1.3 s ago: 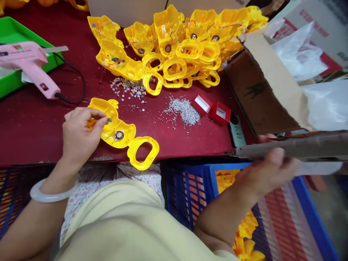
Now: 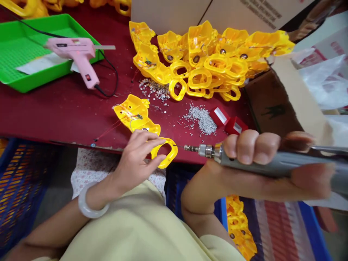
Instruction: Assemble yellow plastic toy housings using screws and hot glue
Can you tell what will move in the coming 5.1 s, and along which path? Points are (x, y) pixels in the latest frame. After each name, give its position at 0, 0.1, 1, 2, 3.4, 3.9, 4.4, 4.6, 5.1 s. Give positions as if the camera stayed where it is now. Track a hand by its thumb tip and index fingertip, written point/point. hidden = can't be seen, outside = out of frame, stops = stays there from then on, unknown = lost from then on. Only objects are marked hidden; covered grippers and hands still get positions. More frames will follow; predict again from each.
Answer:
gray electric screwdriver: (277, 164) (270, 166) (266, 164) (247, 125) hidden (212, 38) hidden (289, 114) (265, 157)
left hand: (162, 153)/(167, 143) (167, 157)/(171, 146) (160, 152)/(160, 154) (137, 117)/(138, 115) (131, 111)/(133, 114) (132, 108)/(135, 109) (131, 108)/(133, 115) (133, 108)/(132, 108) (118, 116)/(117, 116)

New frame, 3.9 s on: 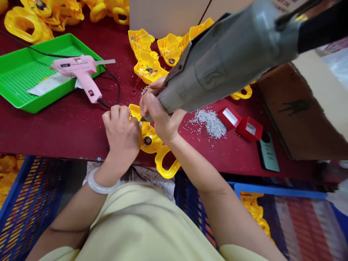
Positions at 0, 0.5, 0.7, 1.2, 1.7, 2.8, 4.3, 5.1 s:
yellow plastic toy housing: (150, 140) (150, 140) (148, 144) (150, 137) (147, 139) (138, 140) (142, 135) (143, 135)
gray electric screwdriver: (217, 65) hidden hidden (290, 175) (271, 208) stops
left hand: (136, 120)/(139, 120) (135, 120)/(137, 127) (137, 121)/(136, 120) (122, 129)/(122, 128) (126, 142)/(121, 139) (141, 180)/(138, 180) (138, 155)/(123, 134) (139, 155)/(124, 134)
right hand: (138, 90)/(147, 98) (169, 86)/(177, 79) (239, 122)/(255, 113) (265, 160)/(285, 153) (213, 182)/(203, 170) (138, 176)/(144, 177) (159, 125)/(161, 122) (169, 131)/(161, 126)

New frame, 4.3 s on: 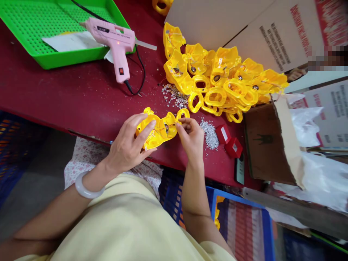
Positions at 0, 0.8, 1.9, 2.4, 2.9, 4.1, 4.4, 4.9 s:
yellow plastic toy housing: (164, 128) (164, 129) (169, 132) (171, 133) (174, 132) (118, 124) (115, 128) (117, 125)
left hand: (154, 146)/(158, 122) (155, 147)/(159, 122) (156, 151)/(161, 126) (147, 137)/(147, 116) (145, 140)/(151, 127) (149, 139)/(155, 134) (153, 138)/(156, 130) (158, 135)/(159, 135)
right hand: (176, 123)/(178, 121) (183, 131)/(176, 124) unknown

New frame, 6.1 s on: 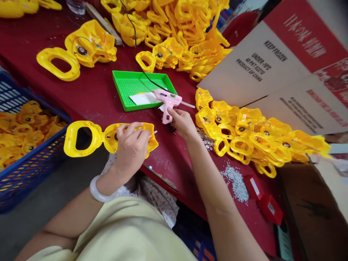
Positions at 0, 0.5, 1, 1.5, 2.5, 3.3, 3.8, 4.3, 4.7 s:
yellow plastic toy housing: (111, 138) (93, 128) (92, 128) (92, 127) (91, 125) (103, 135) stops
pink hot glue gun: (167, 102) (179, 116) (164, 126) (162, 125) (160, 122) (159, 101) stops
left hand: (150, 135)/(150, 140) (132, 120)/(133, 123) (131, 120)/(133, 124) (131, 119)/(132, 124) (131, 118)/(131, 123) (141, 130)/(142, 134) (142, 131)/(144, 135) (143, 132)/(145, 134) (144, 132)/(143, 135)
right hand: (165, 106)/(166, 113) (169, 125)/(167, 123) (158, 134)/(157, 140) (156, 132)/(159, 139) (158, 136)/(162, 147) (171, 104)/(167, 111) (151, 128)/(150, 127) (153, 131)/(155, 131) (152, 132)/(153, 133)

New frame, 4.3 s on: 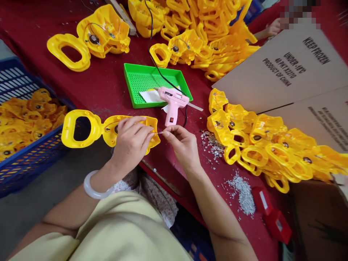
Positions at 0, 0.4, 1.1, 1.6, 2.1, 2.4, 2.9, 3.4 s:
left hand: (152, 133)/(154, 135) (153, 132)/(151, 136) (151, 131)/(150, 134) (151, 131)/(151, 134) (150, 140)/(154, 136) (151, 141)/(155, 138) stops
right hand: (163, 133)/(165, 133) (162, 134)/(162, 134) (158, 134)/(160, 136) (158, 134)/(159, 135) (158, 133)/(159, 136) (158, 134)/(159, 136) (158, 133)/(155, 128) (156, 134)/(151, 128)

